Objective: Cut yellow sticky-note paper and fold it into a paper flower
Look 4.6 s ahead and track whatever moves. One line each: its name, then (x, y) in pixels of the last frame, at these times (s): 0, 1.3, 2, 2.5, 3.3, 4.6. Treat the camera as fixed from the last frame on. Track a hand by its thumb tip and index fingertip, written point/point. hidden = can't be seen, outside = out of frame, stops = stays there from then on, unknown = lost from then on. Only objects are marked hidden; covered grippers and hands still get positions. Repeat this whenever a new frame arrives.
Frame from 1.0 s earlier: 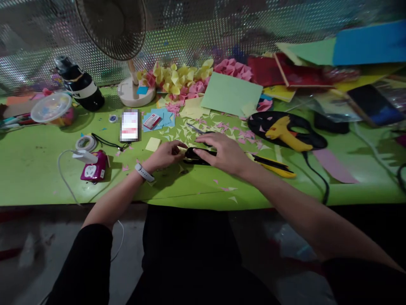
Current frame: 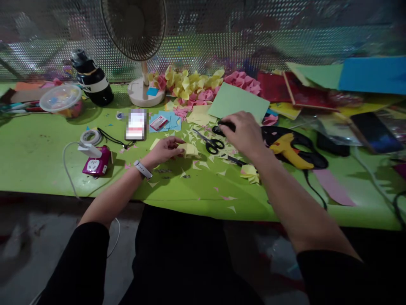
left hand: (184, 151)/(184, 144) (187, 143)/(183, 148) (186, 143)/(181, 147) (186, 143)/(182, 148) (187, 144)/(181, 150) (191, 154)/(188, 155)
right hand: (219, 127)/(218, 124) (191, 151)/(192, 148) (191, 152)/(197, 147) (190, 152)/(192, 150) (190, 156)/(192, 152) (189, 156)/(187, 150)

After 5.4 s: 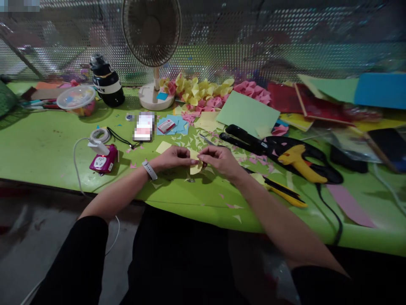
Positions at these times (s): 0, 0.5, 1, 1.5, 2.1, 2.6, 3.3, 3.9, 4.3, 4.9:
yellow folded paper flower: (195, 161) (196, 148) (197, 151) (197, 151) (196, 151) (196, 152) (195, 155) (196, 154) (195, 157) (197, 153)
left hand: (199, 164)/(190, 164) (193, 149)/(195, 143) (193, 150)/(195, 146) (192, 149)/(194, 146) (192, 150)/(195, 146) (193, 151)/(195, 147) (194, 155)/(198, 149) (193, 154)/(197, 150) (196, 158)/(200, 153) (193, 154)/(197, 149)
right hand: (195, 158)/(198, 159) (200, 151)/(202, 153) (199, 153)/(200, 151) (199, 153)/(200, 151) (202, 151)/(201, 151) (201, 152)/(201, 152) (199, 158)/(199, 156) (201, 156)/(195, 153) (197, 159)/(194, 159) (199, 154)/(196, 154)

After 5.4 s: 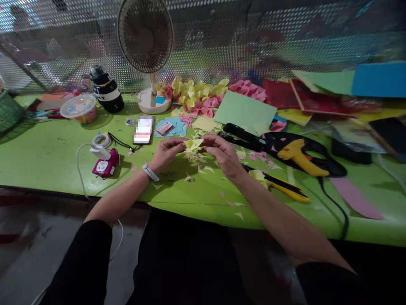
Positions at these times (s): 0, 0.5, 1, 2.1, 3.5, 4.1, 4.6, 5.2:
right hand: (205, 148)/(200, 140) (205, 144)/(201, 140) (205, 145)/(201, 142) (202, 150)/(199, 145) (198, 151)/(195, 147) stops

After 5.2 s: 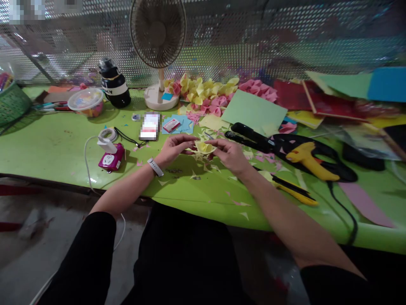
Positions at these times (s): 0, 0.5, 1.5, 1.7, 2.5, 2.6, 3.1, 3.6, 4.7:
yellow folded paper flower: (204, 147) (203, 149) (204, 152) (203, 153) (207, 151) (207, 151) (205, 149) (201, 146) (194, 151)
left hand: (195, 143)/(197, 140) (195, 149)/(199, 140) (194, 153)/(201, 149) (194, 154)/(201, 150) (195, 151)/(200, 150) (195, 149)/(198, 150) (188, 141)/(190, 141) (186, 141)/(185, 137) (170, 151)/(167, 142)
right hand: (205, 149)/(202, 145) (207, 150)/(201, 146) (207, 153)/(198, 153) (206, 154)/(198, 153) (203, 155)/(196, 157) (206, 153)/(201, 154) (212, 142)/(209, 138) (237, 128)/(234, 129) (229, 154)/(233, 151)

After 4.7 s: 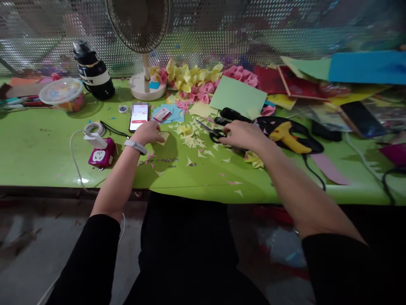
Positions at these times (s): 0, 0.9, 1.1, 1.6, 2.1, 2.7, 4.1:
black-handled scissors: (214, 132) (215, 119) (211, 121) (203, 133) (205, 135) (205, 138) (204, 139)
yellow sticky-note square: (162, 138) (184, 122) (186, 123) (183, 125) (178, 121) (180, 123) (180, 127)
left hand: (162, 142)/(159, 134) (179, 122)/(177, 121) (182, 125)/(180, 119) (190, 131)/(185, 127) (189, 125)/(182, 120) (191, 128)/(182, 119) (191, 132)/(182, 123)
right hand: (220, 140)/(223, 137) (214, 130)/(216, 126) (210, 133)/(214, 129) (202, 142)/(207, 139) (206, 146)/(209, 144) (203, 146)/(208, 145) (203, 149)/(209, 147)

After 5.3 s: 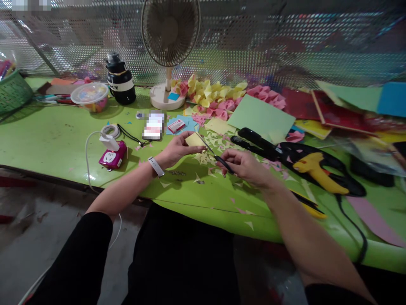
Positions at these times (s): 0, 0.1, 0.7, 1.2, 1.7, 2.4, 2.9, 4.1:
black-handled scissors: (216, 157) (216, 157) (214, 157) (224, 146) (230, 143) stops
yellow sticky-note square: (195, 141) (195, 142) (195, 142) (176, 142) (171, 151) stops
thin yellow paper strip: hidden hidden hidden hidden hidden (193, 148) (209, 161) (212, 155)
left hand: (204, 149)/(200, 138) (204, 149)/(201, 139) (204, 149)/(200, 141) (182, 144)/(179, 141) (188, 151)/(188, 148) (201, 153)/(203, 153) (205, 164)/(211, 165) (211, 155)/(210, 157)
right hand: (213, 166)/(220, 165) (213, 166)/(220, 165) (211, 165)/(218, 166) (220, 154)/(226, 156) (226, 151)/(234, 152) (231, 149)/(235, 150) (205, 168)/(210, 170) (214, 150)/(216, 150)

